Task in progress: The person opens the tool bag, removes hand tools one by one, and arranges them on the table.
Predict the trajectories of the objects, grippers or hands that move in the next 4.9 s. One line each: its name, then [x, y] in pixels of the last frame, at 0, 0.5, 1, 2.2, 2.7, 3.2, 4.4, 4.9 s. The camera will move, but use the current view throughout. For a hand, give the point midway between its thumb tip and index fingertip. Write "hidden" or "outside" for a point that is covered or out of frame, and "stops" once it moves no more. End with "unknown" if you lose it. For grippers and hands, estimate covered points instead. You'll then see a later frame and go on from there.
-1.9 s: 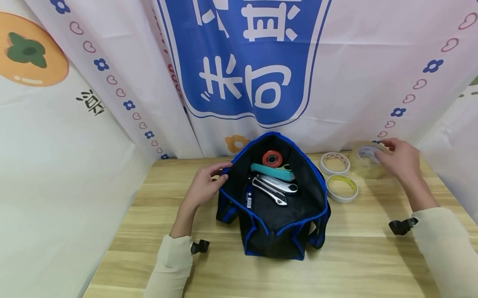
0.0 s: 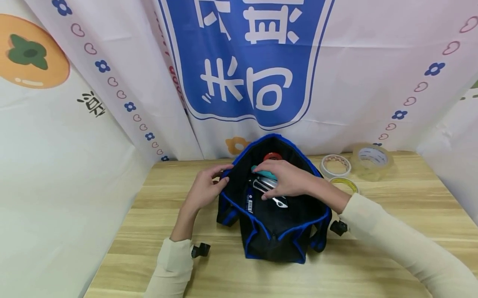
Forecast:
blue and white glue stick: [250, 199] [250, 199] [250, 202] [261, 204] [280, 220] [283, 218] [307, 181] [331, 169]
right hand: [251, 184] [247, 199] [244, 200] [255, 202] [271, 222] [277, 217] [301, 182] [328, 172]

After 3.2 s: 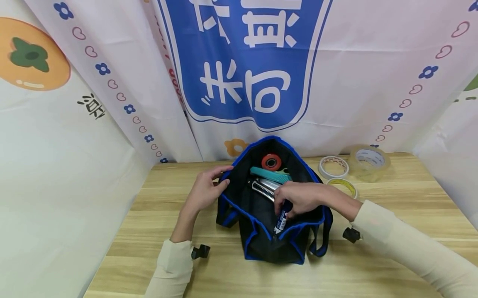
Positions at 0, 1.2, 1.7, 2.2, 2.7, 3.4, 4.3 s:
blue and white glue stick: [282, 219] [305, 181] [329, 170] [358, 168] [369, 177] [361, 186] [362, 194]
right hand: [276, 217] [300, 183] [325, 173] [356, 171] [365, 179] [358, 190] [338, 174]

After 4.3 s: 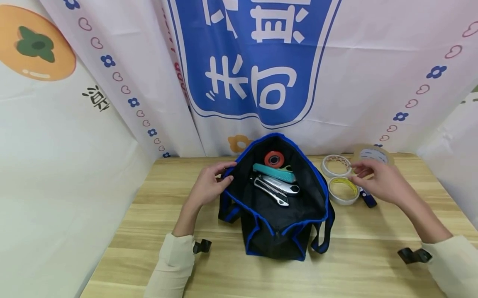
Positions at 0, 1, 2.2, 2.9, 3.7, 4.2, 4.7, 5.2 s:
black and silver utility knife: [271, 192] [271, 192] [271, 192] [270, 190] [270, 191] [269, 196] [268, 198] [271, 206]
right hand: [342, 173] [291, 162] [261, 185] [262, 192] [262, 192] [258, 194] [258, 196] [260, 199]

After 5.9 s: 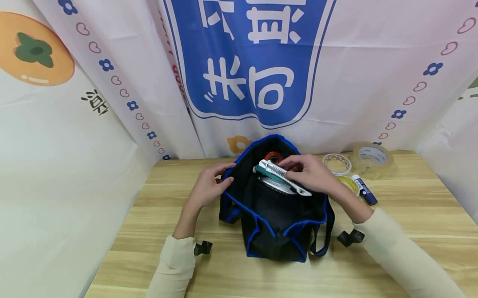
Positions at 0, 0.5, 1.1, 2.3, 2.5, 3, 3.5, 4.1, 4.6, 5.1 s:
black and silver utility knife: [285, 178] [331, 169] [383, 177] [389, 199] [388, 200] [387, 201] [395, 205] stops
right hand: [276, 171] [321, 161] [372, 169] [377, 190] [377, 191] [376, 191] [373, 182] [330, 163] [299, 160] [277, 172]

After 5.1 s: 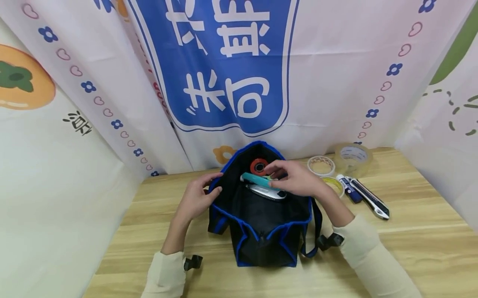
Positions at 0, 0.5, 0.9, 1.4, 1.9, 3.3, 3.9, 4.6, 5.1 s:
silver utility knife: [266, 192] [266, 192] [261, 191] [258, 200] [258, 187] [330, 168] [363, 172] [383, 184] [390, 191]
right hand: [260, 177] [255, 186] [252, 190] [249, 200] [249, 188] [323, 171] [355, 175] [374, 180] [379, 186]

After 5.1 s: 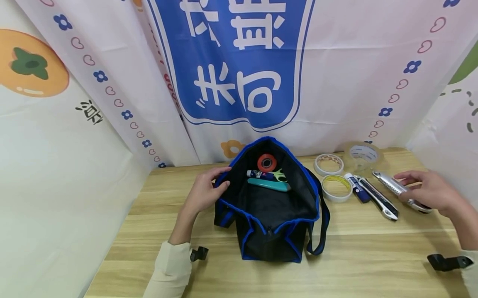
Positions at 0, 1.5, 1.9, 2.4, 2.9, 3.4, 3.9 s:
right hand: [389, 187] [329, 165] [302, 159] [280, 163] [263, 170] [257, 176] [252, 188]

